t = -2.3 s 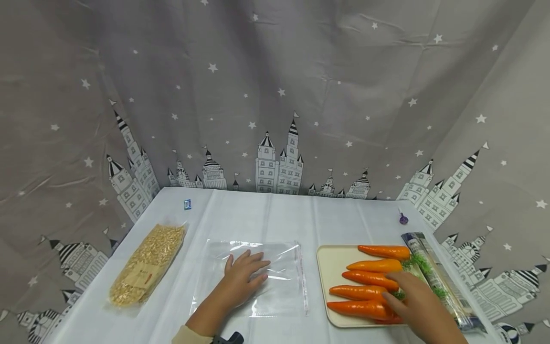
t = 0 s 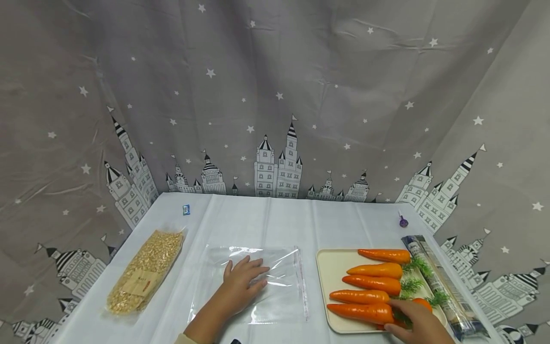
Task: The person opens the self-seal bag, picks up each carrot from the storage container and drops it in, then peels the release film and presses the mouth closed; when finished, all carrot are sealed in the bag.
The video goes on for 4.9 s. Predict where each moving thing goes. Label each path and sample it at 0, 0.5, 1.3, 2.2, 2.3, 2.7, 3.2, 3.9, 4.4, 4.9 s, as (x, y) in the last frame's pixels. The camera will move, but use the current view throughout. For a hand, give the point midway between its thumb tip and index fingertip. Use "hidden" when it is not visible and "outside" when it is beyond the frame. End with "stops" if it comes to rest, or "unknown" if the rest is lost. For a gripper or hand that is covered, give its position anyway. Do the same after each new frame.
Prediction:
orange carrot with green top: (363, 312) (364, 311) (354, 296) (333, 284) (330, 283) (322, 281) (312, 280) (296, 282) (285, 285) (280, 287)
right hand: (371, 314) (372, 312) (361, 296) (340, 284) (338, 284) (329, 282) (320, 280) (304, 281) (291, 282) (286, 284)

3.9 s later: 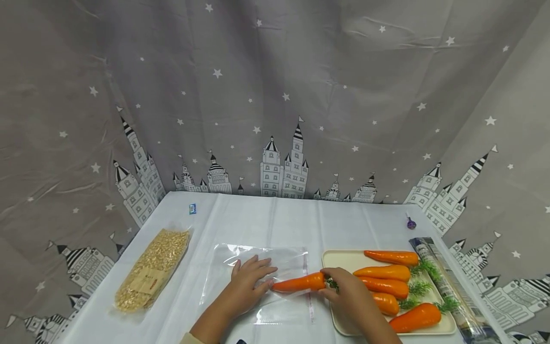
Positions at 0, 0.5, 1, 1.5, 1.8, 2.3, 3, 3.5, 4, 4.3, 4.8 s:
orange carrot with green top: (302, 283) (290, 285) (286, 287) (281, 287) (279, 289) stops
right hand: (309, 282) (296, 283) (291, 285) (284, 287) (281, 289) (279, 290) (278, 290) (289, 283) (319, 284) (335, 287) (368, 290)

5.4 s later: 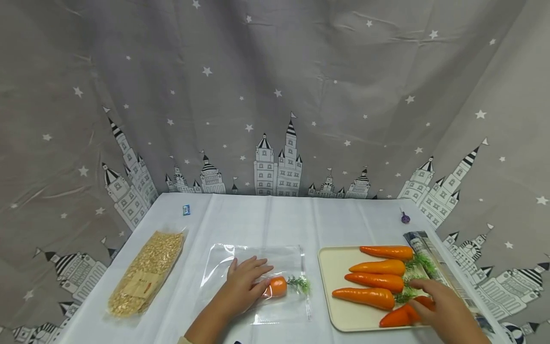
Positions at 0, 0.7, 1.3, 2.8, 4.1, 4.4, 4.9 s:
orange carrot with green top: (406, 314) (411, 313) (411, 314) (402, 316) (355, 282) (345, 278) (332, 272)
right hand: (394, 293) (402, 305) (403, 307) (398, 308) (355, 278) (345, 274) (331, 268)

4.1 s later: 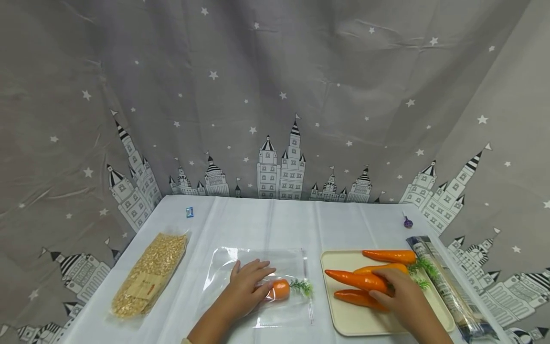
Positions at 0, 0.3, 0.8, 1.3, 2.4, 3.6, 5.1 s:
orange carrot with green top: (360, 280) (350, 276) (336, 272) (323, 268) (304, 264) (284, 261) (276, 269)
right hand: (358, 281) (348, 277) (335, 271) (322, 268) (304, 264) (277, 259) (295, 263)

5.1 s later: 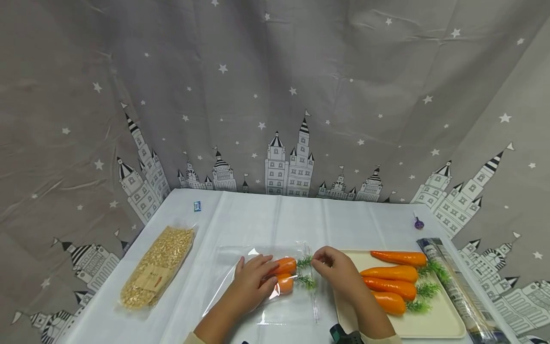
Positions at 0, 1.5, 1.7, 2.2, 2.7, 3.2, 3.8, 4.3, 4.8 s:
clear self-seal plastic bag: (265, 284) (287, 291) (286, 291) (285, 291) (285, 290) (286, 285) (287, 275) (288, 266) (288, 266)
orange carrot with green top: (281, 286) (300, 290) (299, 293) (299, 293) (295, 291) (299, 283) stops
orange carrot with green top: (282, 267) (287, 276) (282, 283) (283, 284) (278, 282) (281, 282) (278, 278) stops
left hand: (267, 272) (263, 265) (255, 264) (248, 263) (250, 261) (249, 253) (244, 248) (241, 245) (241, 245)
right hand: (301, 262) (302, 272) (303, 271) (303, 267) (305, 264) (312, 254) (314, 250) (321, 245) (321, 246)

